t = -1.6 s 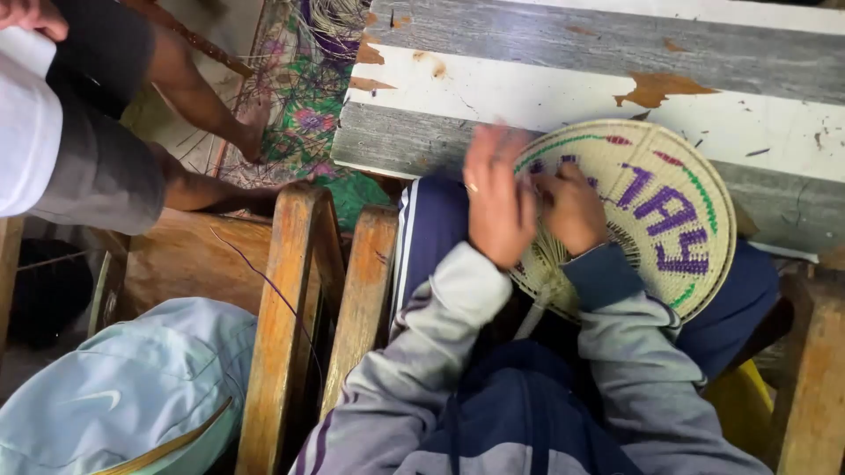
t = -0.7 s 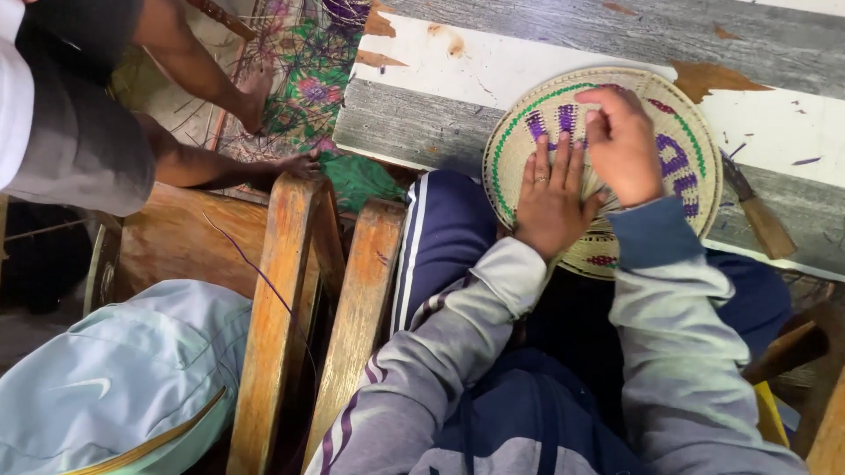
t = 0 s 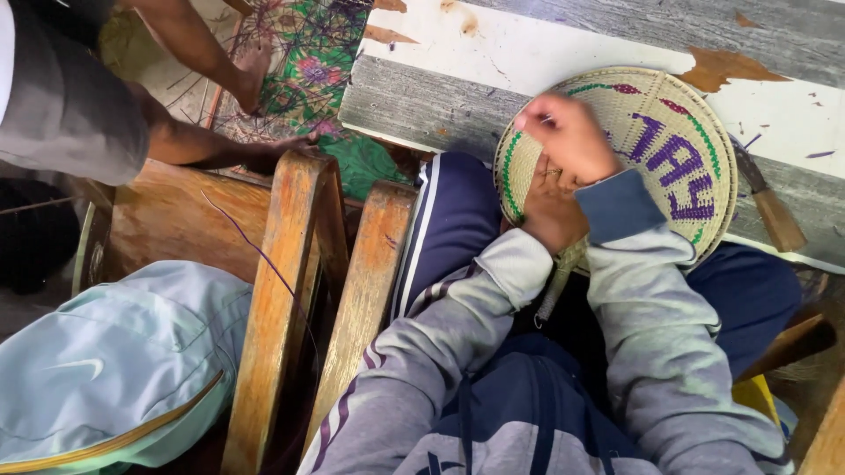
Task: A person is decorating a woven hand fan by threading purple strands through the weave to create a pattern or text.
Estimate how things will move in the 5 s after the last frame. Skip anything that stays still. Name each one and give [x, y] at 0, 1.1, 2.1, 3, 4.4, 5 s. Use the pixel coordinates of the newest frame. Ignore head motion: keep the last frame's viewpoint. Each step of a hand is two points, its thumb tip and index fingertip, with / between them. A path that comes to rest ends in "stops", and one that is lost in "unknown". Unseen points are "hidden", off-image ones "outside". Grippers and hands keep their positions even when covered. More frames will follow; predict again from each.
left hand: [592, 204]/[579, 167] [591, 199]/[588, 158] [565, 164]/[578, 163] [532, 118]/[526, 92] [525, 122]/[529, 97] [545, 104]/[539, 99]
right hand: [518, 121]/[519, 124] [560, 134]/[556, 129] [560, 133]/[556, 125] [564, 139]/[550, 126] [561, 137]/[539, 117] [575, 117]/[556, 107]

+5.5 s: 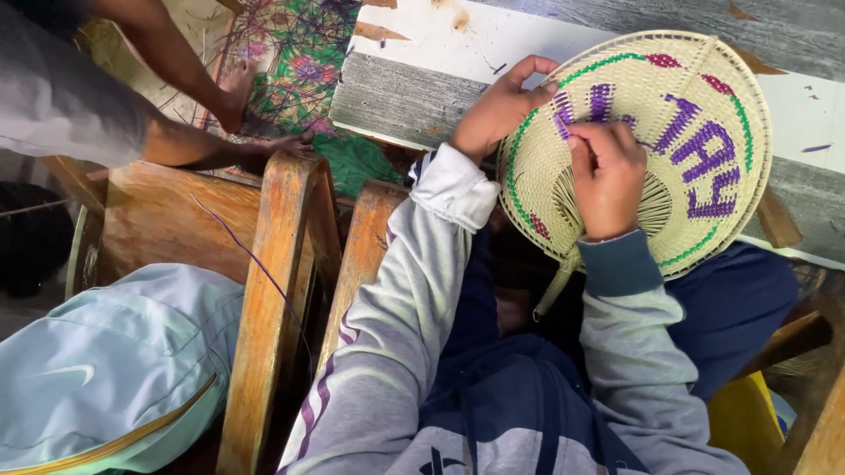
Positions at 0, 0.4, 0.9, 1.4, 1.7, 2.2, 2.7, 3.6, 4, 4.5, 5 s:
thin metal needle: hidden hidden hidden hidden hidden hidden hidden hidden hidden [571, 123] [558, 141]
left hand: [560, 87]/[562, 77] [564, 86]/[573, 62] [563, 88]/[572, 64] [567, 87]/[576, 65] [568, 86]/[575, 73] [568, 86]/[574, 71] [568, 87]/[575, 73] [564, 96]/[560, 92] [570, 100]/[551, 103] [570, 97]/[552, 102] [566, 91]/[538, 103]
right hand: [574, 136]/[569, 130] [587, 140]/[577, 125] [591, 138]/[576, 121] [594, 134]/[576, 113] [592, 134]/[580, 116] [591, 133]/[579, 115] [595, 135]/[578, 114] [598, 133]/[572, 97] [598, 125]/[580, 97] [589, 140]/[583, 123] [583, 151]/[562, 120]

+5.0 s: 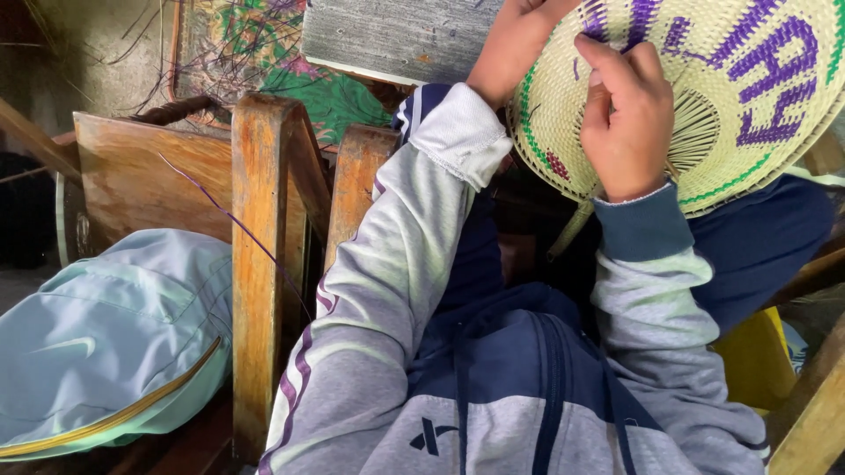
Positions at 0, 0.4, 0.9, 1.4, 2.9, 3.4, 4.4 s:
woven hand fan with purple lettering: [675, 82] [677, 78] [678, 80] [691, 70] stops
thin metal needle: [577, 67] [570, 73] [572, 73] [551, 107] hidden hidden hidden
left hand: outside/[553, 19] [586, 7]/outside [586, 13]/outside outside outside/[575, 1] outside outside
right hand: [608, 79]/[582, 39] [592, 87]/[575, 55] [593, 94]/[573, 52] [578, 92]/[564, 70] [601, 67]/[595, 56] [596, 55]/[588, 24] [584, 82]/[579, 75]

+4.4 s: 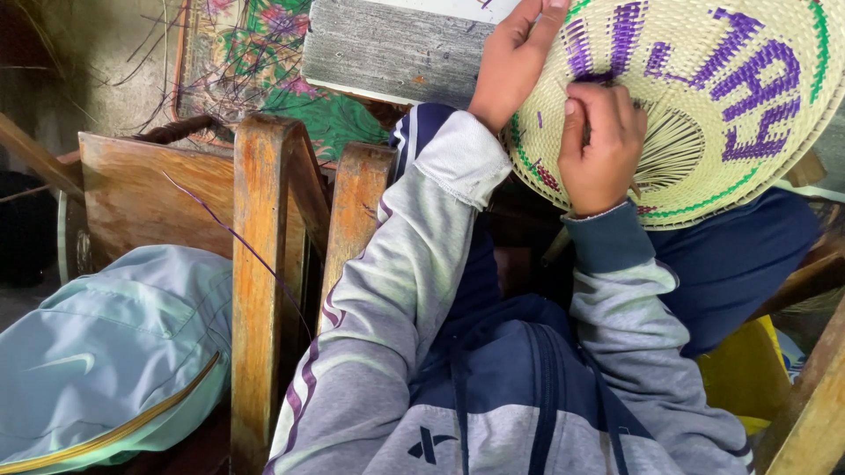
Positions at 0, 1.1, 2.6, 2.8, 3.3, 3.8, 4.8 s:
left hand: [559, 4]/outside outside/[557, 30] outside/[554, 36] [559, 0]/[558, 35] outside/[547, 39] stops
right hand: [575, 101]/[569, 94] [591, 98]/[586, 81] [585, 98]/[576, 83] [584, 99]/[576, 82] [569, 104]/[562, 88] [560, 110]/[551, 92] [568, 110]/[565, 92]

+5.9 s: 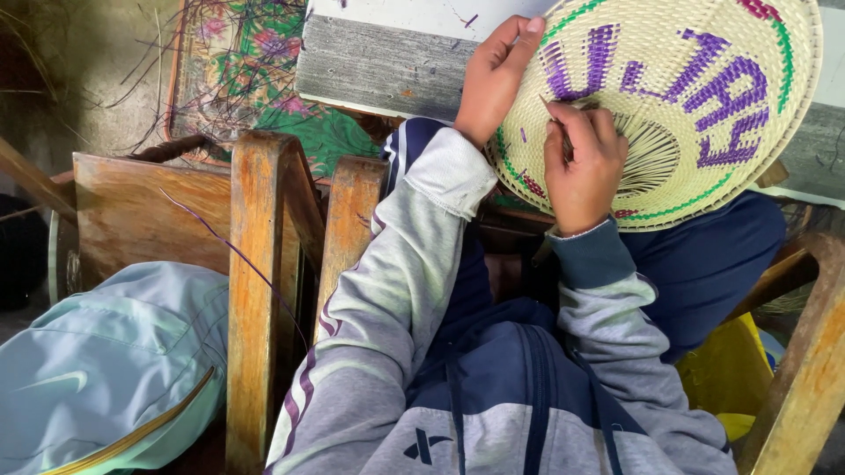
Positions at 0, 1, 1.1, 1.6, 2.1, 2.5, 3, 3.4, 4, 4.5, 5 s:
thin metal needle: [543, 102] [627, 102] [629, 102] [650, 105] [665, 108] [668, 109] [668, 109] [667, 110] [656, 111] [601, 105] [546, 100]
right hand: [553, 125]/[548, 106] [636, 130]/[632, 106] [638, 131]/[635, 107] [657, 133]/[655, 108] [672, 135]/[671, 112] [675, 138]/[675, 116] [674, 138]/[674, 116] [673, 139]/[674, 116] [660, 138]/[660, 115] [557, 129]/[551, 109] [556, 125]/[550, 107]

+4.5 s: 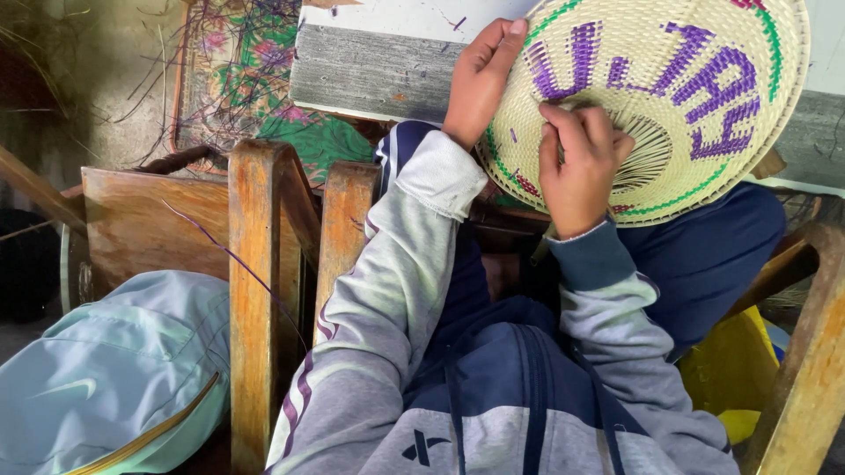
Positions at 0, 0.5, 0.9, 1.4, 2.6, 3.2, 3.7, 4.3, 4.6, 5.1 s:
thin metal needle: [591, 101] [535, 98] [535, 99] hidden hidden hidden hidden hidden hidden hidden
left hand: [520, 24]/[508, 62] [520, 24]/[509, 62] [522, 24]/[509, 61] [525, 25]/[514, 60] [522, 25]/[509, 61] [525, 25]/[507, 66] [526, 24]/[513, 62] [526, 24]/[512, 63] [524, 23]/[508, 63] [552, 63]/[551, 52]
right hand: [547, 126]/[540, 107] [546, 123]/[539, 105] [546, 123]/[540, 105] [554, 122]/[550, 105] [563, 117]/[554, 101] [566, 114]/[554, 98] [569, 110]/[551, 83] [566, 120]/[544, 87] [569, 115]/[551, 90] [563, 132]/[560, 119]

